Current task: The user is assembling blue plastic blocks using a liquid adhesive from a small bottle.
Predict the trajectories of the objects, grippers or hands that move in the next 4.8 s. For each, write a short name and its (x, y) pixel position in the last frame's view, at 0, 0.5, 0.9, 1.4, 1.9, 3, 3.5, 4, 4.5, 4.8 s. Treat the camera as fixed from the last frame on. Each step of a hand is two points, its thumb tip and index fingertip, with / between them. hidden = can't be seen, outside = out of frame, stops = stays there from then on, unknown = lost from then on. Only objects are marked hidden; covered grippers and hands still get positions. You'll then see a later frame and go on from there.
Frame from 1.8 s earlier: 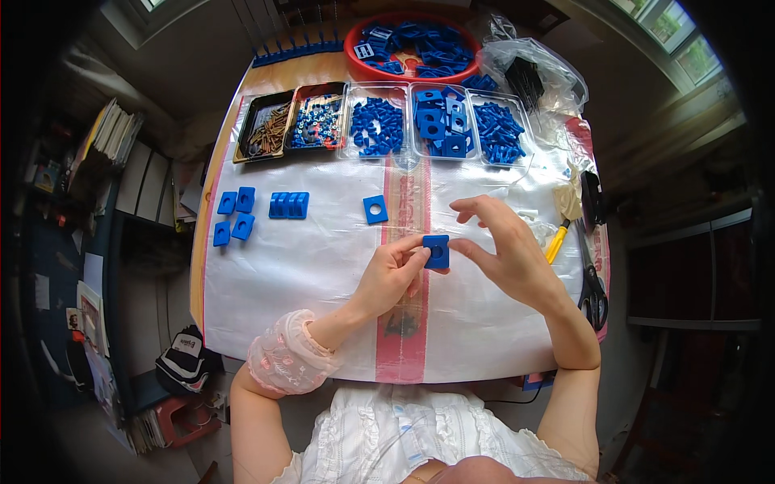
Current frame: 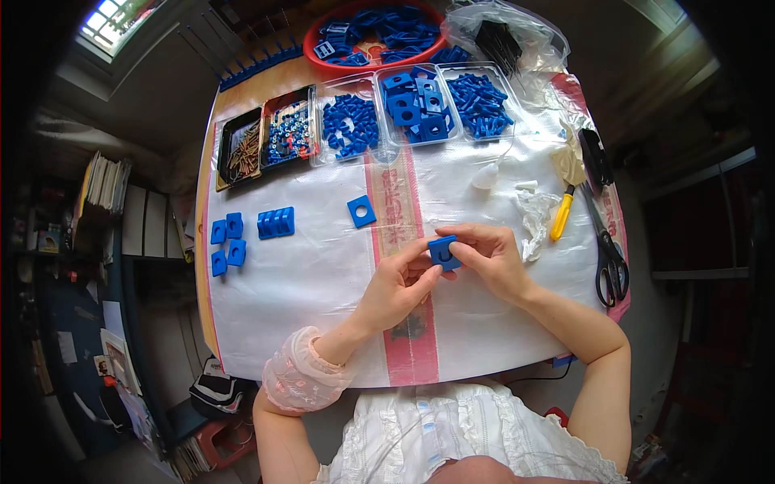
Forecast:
left hand: (439, 270)/(446, 239) (439, 274)/(449, 242) (439, 275)/(449, 242) (441, 272)/(448, 238) (442, 271)/(449, 237) (442, 271)/(449, 239) (441, 271)/(449, 239) (440, 273)/(450, 242) (440, 276)/(451, 246) (441, 278)/(451, 257)
right hand: (454, 247)/(441, 230) (456, 250)/(443, 233) (457, 250)/(442, 237) (456, 250)/(444, 235) (456, 251)/(444, 236) (457, 250)/(443, 237) (457, 252)/(443, 236) (457, 252)/(445, 237) (449, 256)/(441, 241) (447, 259)/(441, 246)

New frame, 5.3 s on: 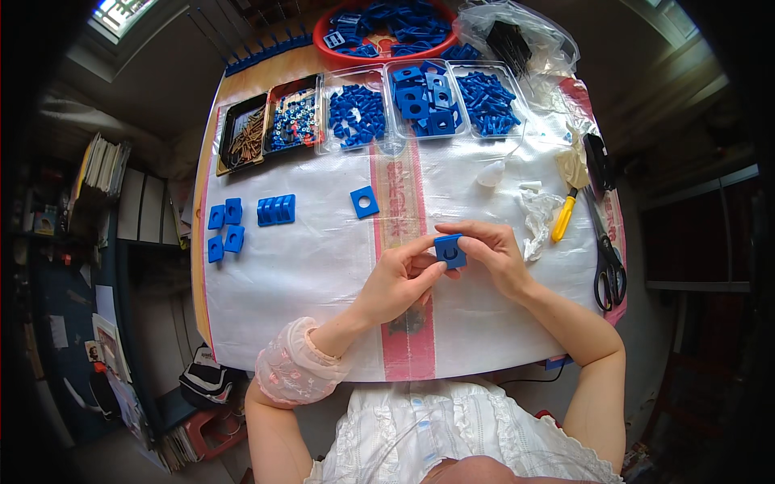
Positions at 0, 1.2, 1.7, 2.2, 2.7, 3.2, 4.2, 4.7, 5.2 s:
left hand: (442, 267)/(452, 238) (441, 264)/(449, 236) (442, 269)/(452, 243) (445, 272)/(455, 250) (444, 274)/(455, 260) (444, 269)/(455, 246) stops
right hand: (461, 242)/(442, 227) (459, 257)/(440, 224) (457, 248)/(441, 233) (451, 255)/(437, 231) (449, 261)/(435, 243) (457, 252)/(441, 233) stops

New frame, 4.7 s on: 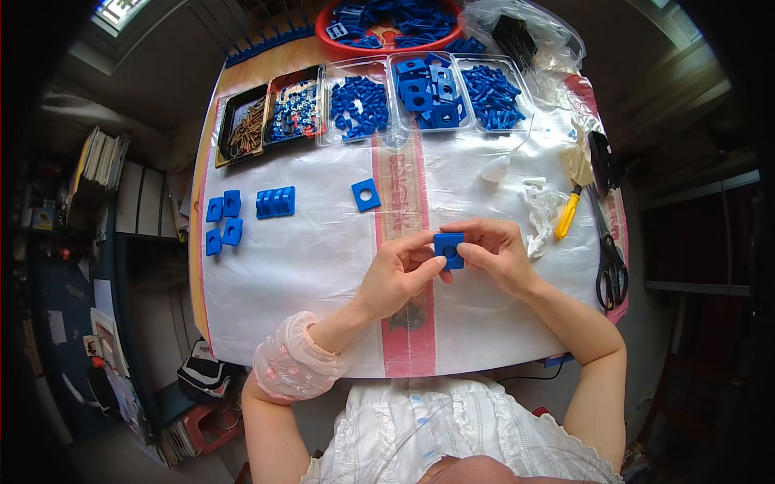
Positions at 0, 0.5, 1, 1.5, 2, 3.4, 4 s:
blue assembled block with round hole: (449, 250) (449, 251) (450, 251) (398, 215) (220, 278) (226, 262) hidden
left hand: (442, 261)/(452, 236) (442, 264)/(452, 239) (443, 262)/(452, 237) (389, 232)/(399, 203) (220, 285)/(216, 275) (220, 267)/(214, 257) (291, 213)/(292, 187)
right hand: (461, 250)/(446, 230) (461, 246)/(445, 230) (464, 237)/(447, 227) (476, 220)/(453, 212) (471, 224)/(450, 224) (467, 228)/(450, 232) (464, 232)/(448, 233)

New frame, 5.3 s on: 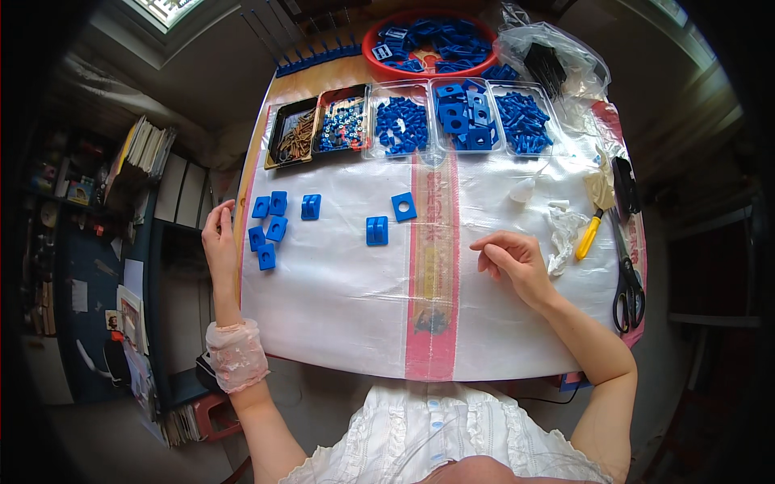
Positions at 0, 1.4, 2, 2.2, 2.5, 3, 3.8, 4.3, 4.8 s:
blue assembled block with round hole: (266, 257) (266, 257) (280, 252) (292, 247) (310, 240) (339, 231) stops
blue assembled block with round hole: (260, 207) (260, 207) (274, 205) (283, 201) (302, 194) (330, 184) stops
blue assembled block with round hole: (277, 203) (277, 203) (291, 203) (300, 200) (319, 193) (350, 184) stops
blue assembled block with round hole: (257, 238) (257, 238) (272, 229) (285, 222) (306, 213) (334, 202) stops
blue assembled block with round hole: (276, 229) (276, 229) (290, 227) (302, 220) (321, 215) (351, 207) stops
left hand: (231, 208)/(235, 201) (227, 214)/(240, 197) (249, 207)/(266, 187) (263, 199)/(279, 182) (286, 188)/(300, 174) (315, 177)/(331, 163) (389, 222)/(390, 208) (325, 246)/(325, 226) (337, 244)/(330, 212)

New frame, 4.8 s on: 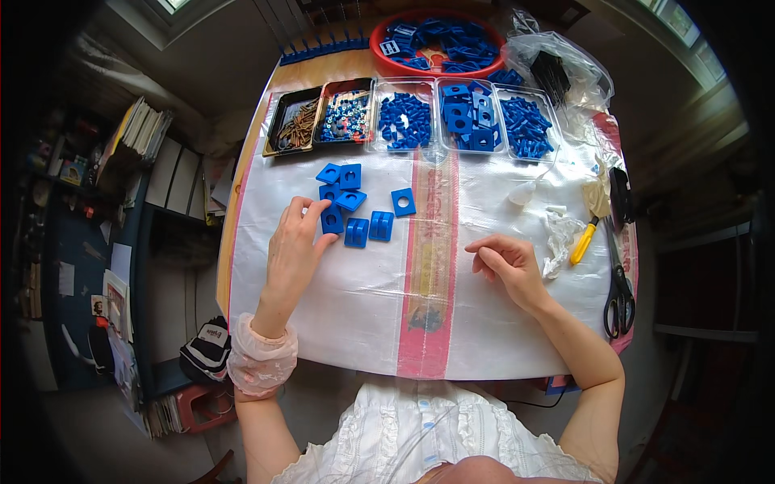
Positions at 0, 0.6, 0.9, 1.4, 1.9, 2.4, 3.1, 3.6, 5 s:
flat blue plate with hole: (403, 202) (403, 202) (403, 202) (403, 202) (402, 196) (403, 197) (464, 253) (480, 252) (472, 255)
left hand: (331, 237)/(326, 204) (328, 239)/(326, 205) (325, 237)/(321, 202) (395, 218)/(394, 193) (400, 213)/(397, 189) (404, 211)/(393, 186) (457, 268)/(461, 237) (461, 247)/(472, 253) (460, 245)/(475, 248)
right hand: (482, 252)/(469, 253) (482, 252)/(470, 250) (481, 252)/(468, 250) (482, 251)/(469, 251) (481, 251)/(468, 252) (481, 251)/(468, 252) (483, 245)/(477, 247) (490, 241)/(488, 248) (539, 221)/(535, 223)

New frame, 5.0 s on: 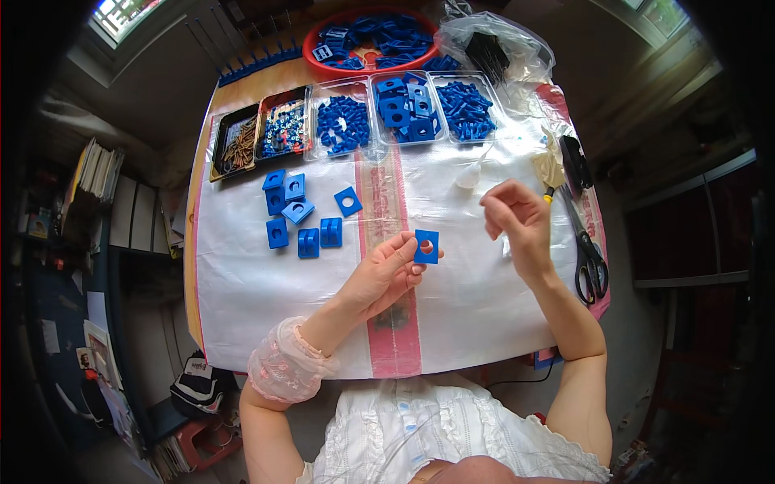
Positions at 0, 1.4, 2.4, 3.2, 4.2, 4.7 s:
flat blue plate with hole: (426, 247) (405, 251) stops
black rectangular device: (575, 165) (568, 188) (222, 270) (202, 230) (206, 219) (213, 224)
left hand: (412, 238)/(429, 239) (425, 319)/(424, 274) (225, 280)/(235, 253) (201, 228)/(167, 210) (213, 228)/(188, 192) (241, 231)/(223, 198)
right hand: (489, 201)/(485, 204) (585, 222)/(603, 163) (439, 352)/(414, 308) (436, 347)/(413, 317) (510, 202)/(503, 185) (494, 192)/(502, 166)

